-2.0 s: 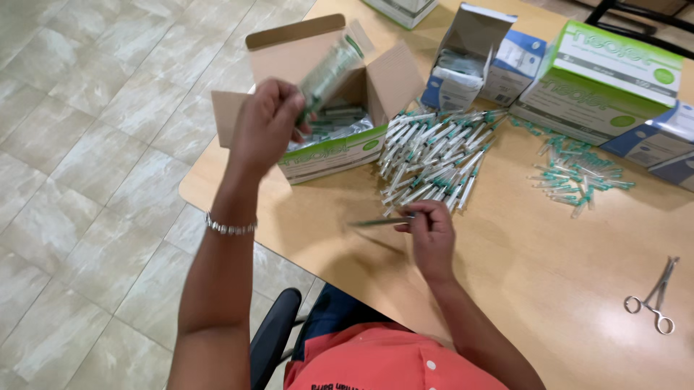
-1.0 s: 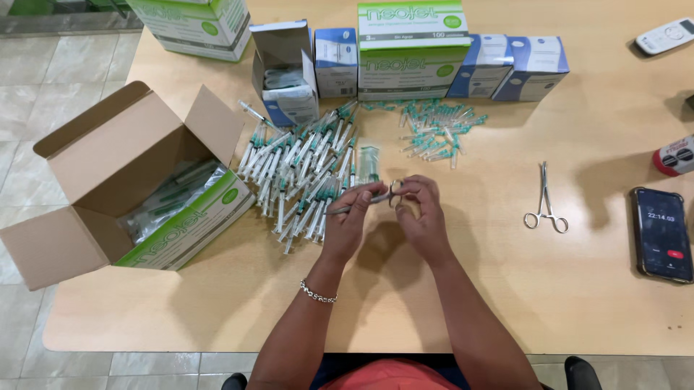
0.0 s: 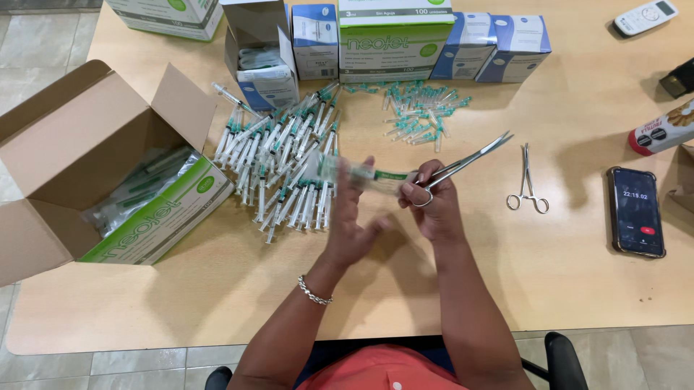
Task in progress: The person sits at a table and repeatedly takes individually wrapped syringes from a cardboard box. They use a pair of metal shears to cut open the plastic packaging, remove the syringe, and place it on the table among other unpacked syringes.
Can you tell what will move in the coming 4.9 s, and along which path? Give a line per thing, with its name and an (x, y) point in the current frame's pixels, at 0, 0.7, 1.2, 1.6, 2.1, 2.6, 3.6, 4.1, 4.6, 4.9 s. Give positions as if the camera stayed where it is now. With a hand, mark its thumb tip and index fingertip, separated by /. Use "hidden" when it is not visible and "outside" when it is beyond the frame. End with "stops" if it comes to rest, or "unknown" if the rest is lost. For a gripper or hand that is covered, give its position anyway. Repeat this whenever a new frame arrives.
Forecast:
metal shears: (458, 167) (442, 159) (387, 182) (389, 180) (386, 184) (411, 186) (443, 168) (456, 170) (557, 154) (515, 138)
clear and green syringe wrapper: (363, 175) (361, 163) (343, 156) (344, 152) (341, 146) (386, 160) (372, 169) (397, 169) (493, 139) (483, 133)
plastic syringe: (356, 174) (352, 164) (336, 157) (336, 156) (328, 152) (372, 167) (437, 166) stops
left hand: (387, 228)/(341, 158) (334, 168)/(333, 162) (321, 162)/(319, 162) (320, 163)/(319, 161) (310, 165)/(311, 164) (358, 183)/(358, 183) (344, 183)/(344, 181) (367, 186)/(368, 183) (354, 183)/(358, 183) (309, 176)/(313, 176)
right hand: (402, 184)/(422, 177) (414, 175)/(416, 178) (383, 222)/(379, 215) (374, 214)/(383, 217) (366, 219)/(376, 215) (370, 187)/(383, 192) (399, 175)/(419, 154) (399, 173)/(419, 175) (504, 145)/(513, 147) (482, 136)/(482, 142)

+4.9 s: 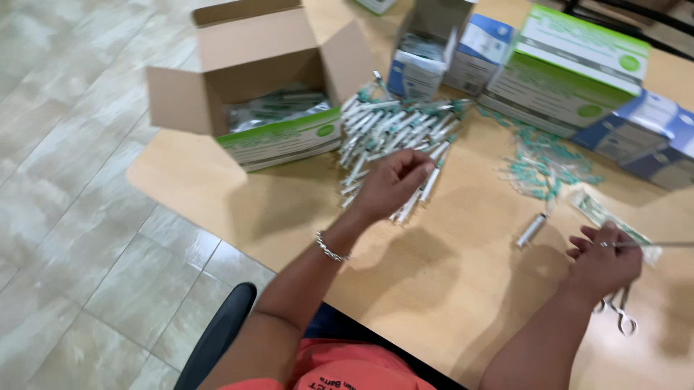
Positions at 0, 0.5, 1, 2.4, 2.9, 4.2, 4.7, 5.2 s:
metal shears: (648, 245) (633, 247) (639, 248) (546, 213) (555, 221) (501, 229) (505, 242) (540, 228)
clear and green syringe wrapper: (609, 222) (626, 234) stops
clear and green syringe wrapper: hidden hidden (290, 76) (451, 239) (487, 180) (477, 186) (492, 187) (504, 206)
plastic syringe: hidden hidden (286, 77) (438, 239) (461, 182) (454, 186) (472, 194) (492, 210)
left hand: (430, 168)/(432, 170) (261, 109)/(270, 110) (258, 88)/(256, 96) (482, 224)/(486, 187) (452, 187)/(449, 179) (449, 186)/(446, 177) (467, 203)/(461, 200) (480, 242)/(472, 236)
right hand: (611, 224)/(606, 230) (612, 225)/(607, 234) (611, 227)/(605, 234) (484, 212)/(491, 211) (527, 224)/(510, 228) (470, 252)/(474, 264) (452, 253)/(473, 215) (480, 243)/(493, 208)

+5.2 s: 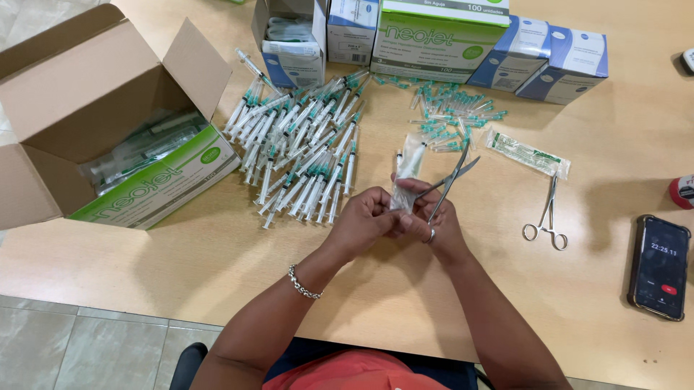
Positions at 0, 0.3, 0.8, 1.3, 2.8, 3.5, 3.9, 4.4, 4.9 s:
metal shears: (448, 184) (458, 175) (516, 167) (552, 148) (483, 174) (466, 182) (500, 181) (410, 204) (412, 199)
clear and green syringe wrapper: (407, 175) (413, 207) (458, 163) (495, 164) (502, 169) stops
plastic syringe: (407, 177) (433, 154) stops
clear and green syringe wrapper: hidden hidden hidden hidden (404, 195) (367, 143) (393, 200) (357, 154) (370, 165)
plastic syringe: hidden hidden hidden hidden (403, 193) (371, 144) (388, 200) (347, 157) (359, 168)
left hand: (403, 214)/(395, 210) (421, 256)/(416, 247) (402, 213)/(396, 205) (255, 143)/(252, 147) (386, 234)/(375, 201) (383, 158)/(386, 168) (378, 208)/(379, 195) (330, 164)/(326, 155) (345, 174)/(340, 165)
right hand: (399, 219)/(402, 178) (412, 201)/(415, 164) (454, 176)/(465, 171) (507, 155)/(515, 169) (422, 191)/(429, 185) (409, 203)/(418, 199) (428, 185)/(441, 181) (408, 252)/(396, 246) (400, 238)/(403, 244)

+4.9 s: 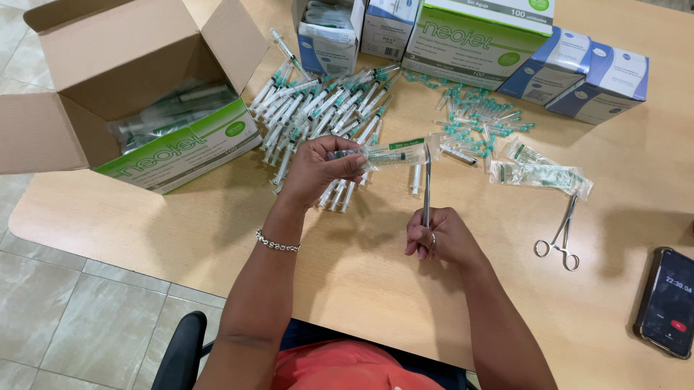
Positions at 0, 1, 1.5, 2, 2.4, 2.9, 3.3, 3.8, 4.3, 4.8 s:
metal shears: (427, 195) (450, 199) (470, 186) (474, 177) (466, 178) (510, 180) (541, 161) (579, 164) (570, 163) (567, 166)
clear and green syringe wrapper: (390, 155) (418, 139) (415, 167) (424, 195) (416, 183) (453, 182) (535, 175) (528, 170) stops
plastic syringe: (377, 158) (408, 152) (415, 173) (425, 187) (412, 162) (396, 129) stops
left hand: (364, 160)/(360, 152) (393, 168)/(394, 172) (410, 192)/(400, 188) (423, 226)/(414, 222) (420, 226)/(412, 221) (431, 227)/(420, 222) (382, 171)/(370, 152) (153, 124)/(159, 121) (136, 110)/(150, 116) (60, 66)/(70, 57)
right hand: (409, 232)/(411, 239) (394, 221)/(406, 196) (422, 230)/(417, 189) (436, 210)/(425, 175) (432, 219)/(414, 186) (442, 205)/(456, 195) (526, 182)/(538, 179) (547, 167)/(561, 175) (538, 170)/(549, 173) (539, 170)/(547, 172)

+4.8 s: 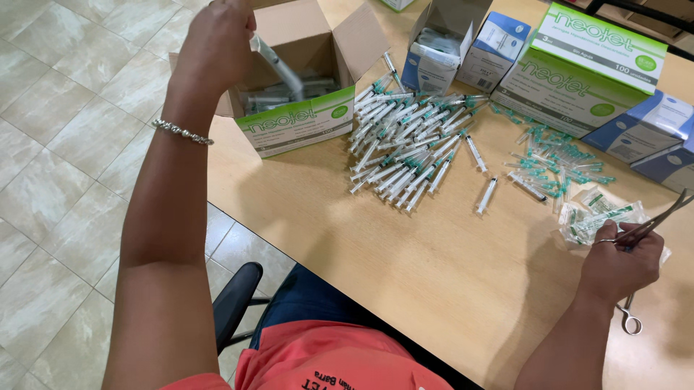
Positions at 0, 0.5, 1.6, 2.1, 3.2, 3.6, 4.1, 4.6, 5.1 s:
metal shears: (648, 226) (566, 223) (527, 218) (513, 217) (528, 223) (540, 232) (540, 223) (569, 224) (675, 251)
clear and green syringe wrapper: (276, 65) (421, 179) (485, 160) (488, 178) (501, 170) (509, 197) (470, 232) (504, 209) (610, 225)
plastic syringe: (276, 65) (425, 174) (468, 156) (473, 167) (486, 168) (521, 196) (524, 204) (534, 198) (548, 190)
left hand: (239, 39)/(248, 34) (406, 129)/(430, 133) (443, 161)/(451, 157) (450, 170)/(458, 166) (459, 181)/(465, 174) (474, 213)/(473, 214) (452, 256)/(451, 256) (471, 264)/(474, 230) outside
right hand: (615, 225)/(624, 228) (507, 225)/(515, 211) (511, 247)/(488, 241) (493, 251)/(479, 252) (467, 233)/(477, 218) (484, 216)/(499, 218) (486, 213)/(498, 216) (508, 219)/(527, 216) (610, 230)/(628, 236)

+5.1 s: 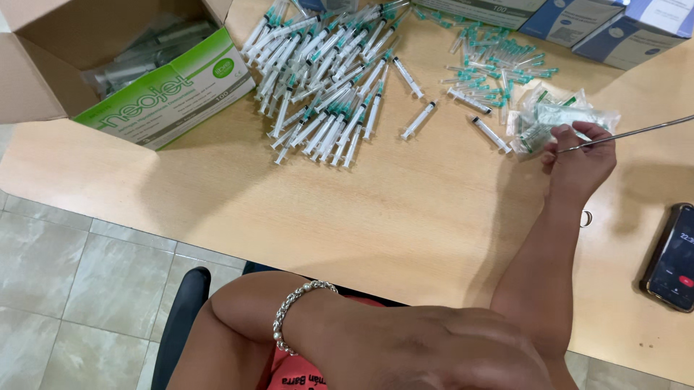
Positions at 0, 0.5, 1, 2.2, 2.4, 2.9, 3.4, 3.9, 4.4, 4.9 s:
metal shears: (623, 134) (613, 135) (531, 123) (531, 133) (529, 133) (526, 136) (510, 135) (525, 146) (467, 152) (446, 155)
wrapped syringe: hidden hidden hidden (311, 34) (432, 127) (433, 106) (434, 135) (433, 147) (415, 101) (422, 108)
left hand: outside (311, 96)/(307, 40) (144, 78)/(164, 67) (250, 50)/(245, 53) (388, 118)/(385, 112) (451, 143)/(452, 128) (412, 133)/(420, 118) (415, 148)/(421, 154) (387, 110)/(397, 91) (392, 114)/(406, 95)
right hand: (559, 127)/(578, 129) (572, 114)/(578, 125) (478, 124)/(487, 127) (467, 129)/(478, 127) (476, 147)/(482, 119) (453, 135)/(469, 135) (446, 148)/(463, 137) (452, 143)/(482, 135) (452, 197)/(439, 186) (426, 202)/(431, 199)

